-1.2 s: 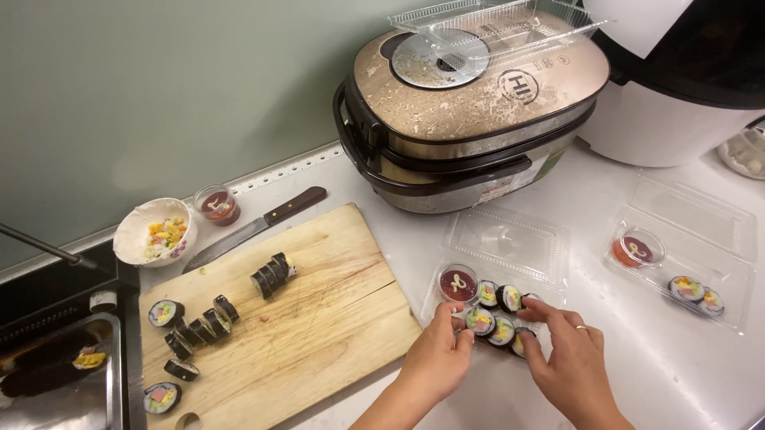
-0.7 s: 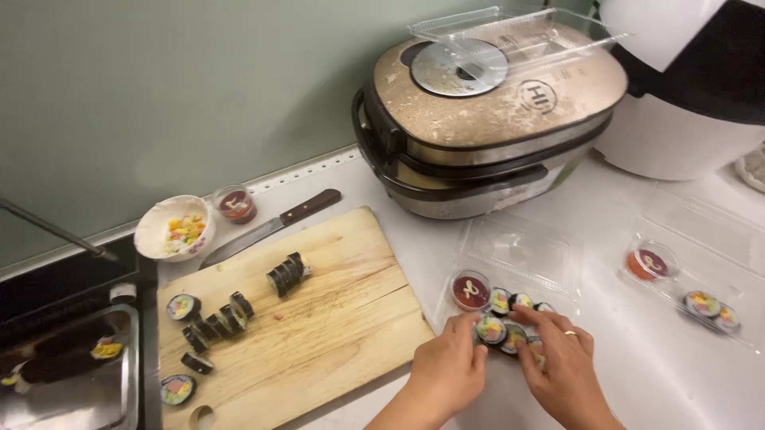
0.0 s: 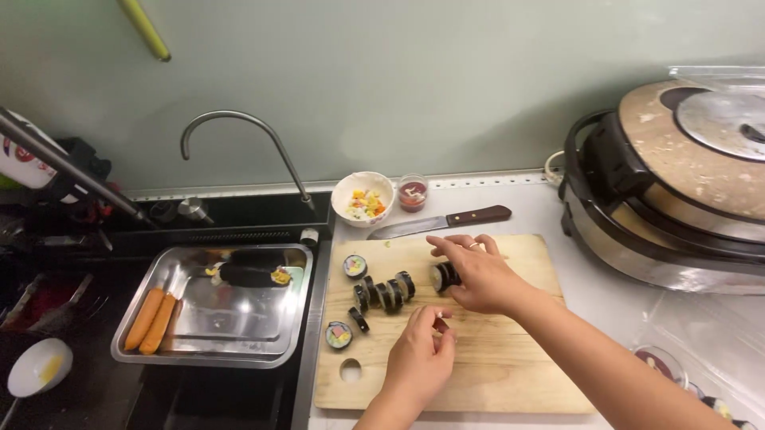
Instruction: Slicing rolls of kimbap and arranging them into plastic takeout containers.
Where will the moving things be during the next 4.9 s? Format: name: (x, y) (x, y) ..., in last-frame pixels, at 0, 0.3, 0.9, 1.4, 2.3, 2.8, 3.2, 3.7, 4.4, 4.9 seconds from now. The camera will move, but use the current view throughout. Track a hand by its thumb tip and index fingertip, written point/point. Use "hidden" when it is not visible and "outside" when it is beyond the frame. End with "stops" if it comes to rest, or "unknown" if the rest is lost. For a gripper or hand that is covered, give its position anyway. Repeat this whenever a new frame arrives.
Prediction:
kimbap slice: (448, 275) (449, 278) (448, 273) (482, 299) (541, 345) (547, 352) (552, 354) (558, 353) (665, 409) (651, 404)
kimbap slice: (439, 278) (440, 282) (438, 276) (461, 299) (514, 330) (509, 332) hidden hidden (502, 330) (502, 330)
kimbap slice: hidden hidden hidden (473, 282) (531, 319) (532, 324) (530, 320) (527, 315) stops
left hand: (451, 333)/(448, 316) (447, 332)/(445, 314) (453, 330)/(446, 309) (456, 328)/(443, 304) (520, 337)/(519, 320) (515, 352)/(509, 312) (526, 346)/(546, 327) (532, 325)/(530, 289) (640, 402)/(634, 369) (640, 417)/(628, 370)
right hand: (457, 287)/(433, 236) (460, 292)/(428, 239) (457, 288)/(430, 234) (480, 317)/(476, 264) (527, 359)/(562, 309) (536, 364)/(562, 313) (539, 368)/(568, 313) (543, 373)/(580, 312) (658, 424)/(719, 390) (673, 429)/(712, 398)

